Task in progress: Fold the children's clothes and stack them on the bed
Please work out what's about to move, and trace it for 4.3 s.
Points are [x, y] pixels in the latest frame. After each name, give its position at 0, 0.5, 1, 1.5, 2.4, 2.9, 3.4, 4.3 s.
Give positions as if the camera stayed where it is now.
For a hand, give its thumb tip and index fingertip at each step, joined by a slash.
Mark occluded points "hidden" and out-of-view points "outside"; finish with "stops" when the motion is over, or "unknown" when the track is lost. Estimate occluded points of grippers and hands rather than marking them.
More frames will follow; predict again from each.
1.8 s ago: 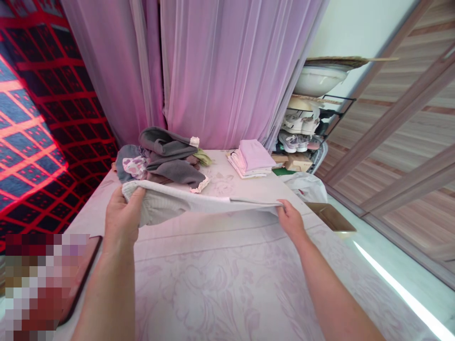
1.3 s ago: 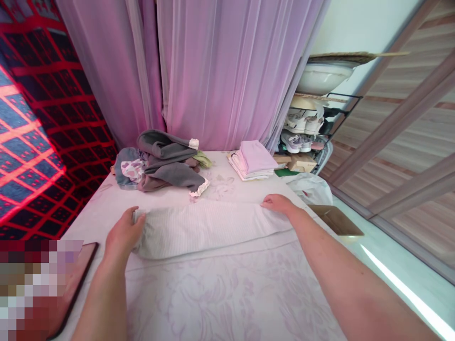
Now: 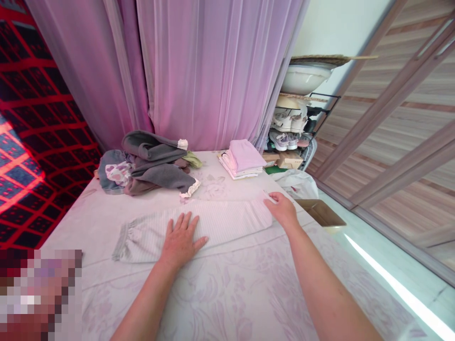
light gray ribbed pants: [208, 225] [203, 228] [203, 227] [204, 227] [189, 229] [192, 232] [210, 218] [221, 218]
left hand: [205, 236]/[197, 218] [200, 232]/[197, 218] [200, 233]/[199, 217] [198, 233]/[199, 219] [136, 225]/[117, 220] [157, 211]/[143, 195] unknown
right hand: [265, 201]/[267, 197] [214, 219]/[213, 215] [209, 219]/[207, 222] [214, 223]/[214, 211] [211, 226]/[212, 213] [215, 225]/[213, 216] [204, 209]/[197, 206] [243, 211]/[242, 206]

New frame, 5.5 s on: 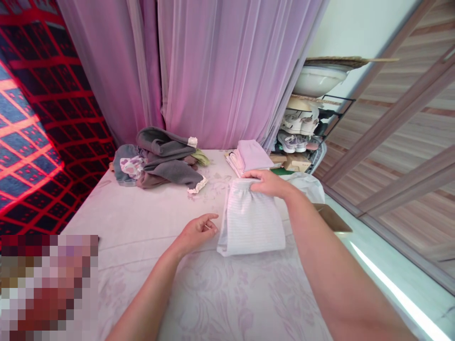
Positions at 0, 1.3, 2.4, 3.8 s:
light gray ribbed pants: [250, 220] [243, 222] [242, 208] [242, 208]
left hand: [216, 230]/[217, 217] [229, 218]/[224, 205] [246, 221]/[242, 207] [240, 235]/[238, 218]
right hand: [253, 190]/[239, 182] [262, 215]/[260, 211] [255, 208]/[249, 200] [245, 225]/[242, 211]

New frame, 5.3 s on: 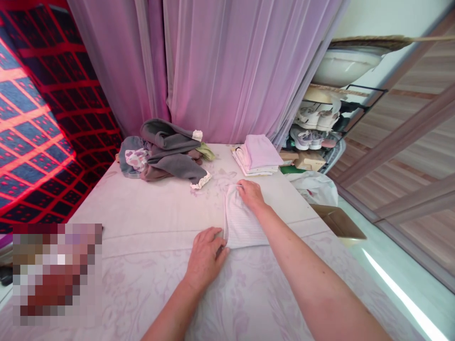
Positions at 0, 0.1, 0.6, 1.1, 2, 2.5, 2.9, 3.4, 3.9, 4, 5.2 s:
light gray ribbed pants: [245, 220] [244, 222] [250, 223] [248, 221] [246, 217] [246, 217] [246, 217] [253, 217] [253, 214] [253, 214] [264, 210]
left hand: [226, 250]/[226, 250] [227, 250]/[226, 251] [227, 250]/[226, 250] [226, 249]/[225, 250] [214, 245]/[226, 234] [224, 245]/[228, 242] [223, 244]/[222, 237] [229, 239]/[229, 237] [228, 219]/[231, 223] [230, 217]/[235, 223] [189, 212]/[184, 200]
right hand: [238, 188]/[236, 186] [237, 190]/[235, 187] [239, 190]/[240, 197] [235, 186]/[235, 191] [233, 215]/[232, 204] [244, 226]/[243, 212] [250, 231]/[250, 216] [244, 247]/[240, 225] [254, 238]/[243, 224] [253, 238]/[243, 224] [277, 203]/[267, 199]

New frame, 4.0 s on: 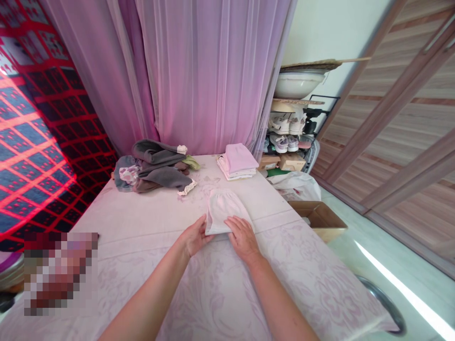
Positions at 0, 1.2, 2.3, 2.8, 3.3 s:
light gray ribbed pants: [226, 210] [230, 204] [239, 150] [238, 152] [241, 154]
left hand: [208, 216]/[213, 221] [175, 216]/[171, 207] [176, 218]/[172, 212] stops
right hand: [231, 233]/[222, 222] [241, 198]/[237, 197] [242, 158]/[243, 157] [242, 164]/[244, 159] [247, 166]/[250, 159]

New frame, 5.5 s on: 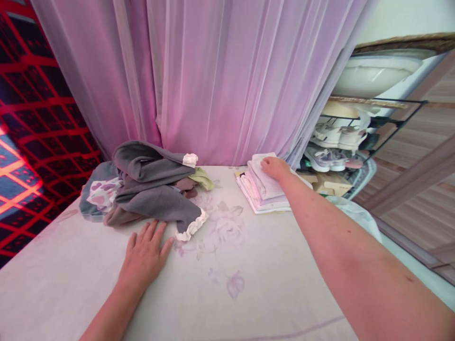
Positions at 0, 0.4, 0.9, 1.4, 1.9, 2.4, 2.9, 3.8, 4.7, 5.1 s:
light gray ribbed pants: [272, 178] [281, 178] stops
left hand: [170, 236]/[165, 222] [170, 239]/[165, 224] [171, 237]/[166, 224] [169, 247]/[166, 229] outside/[163, 335] outside outside/[162, 332] [164, 328]/[164, 292] outside/[161, 298] [162, 337]/[162, 297]
right hand: [262, 162]/[263, 160] [254, 168]/[258, 161] [244, 209]/[239, 202] [261, 307]/[247, 294] outside/[255, 325] outside/[257, 332] [260, 301]/[247, 292] [257, 304]/[242, 293] stops

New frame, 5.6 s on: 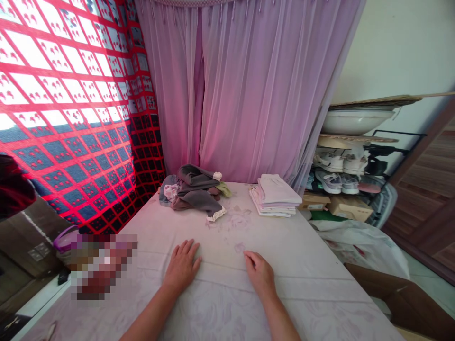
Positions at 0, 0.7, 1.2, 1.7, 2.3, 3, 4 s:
dark gray pants with white lace cuffs: [198, 190] [198, 190] [198, 190] [201, 190] [206, 213] [215, 225] [222, 244]
left hand: [199, 258]/[198, 245] [200, 258]/[199, 243] [190, 224]/[191, 225] [189, 207]/[193, 203] [226, 249]/[227, 252] [194, 221]/[199, 216] [204, 212]/[195, 204]
right hand: [248, 256]/[242, 254] [246, 246]/[242, 245] [246, 246]/[242, 245] [246, 246]/[241, 245] [245, 246]/[241, 245] [247, 245]/[243, 243] [255, 242]/[253, 237]

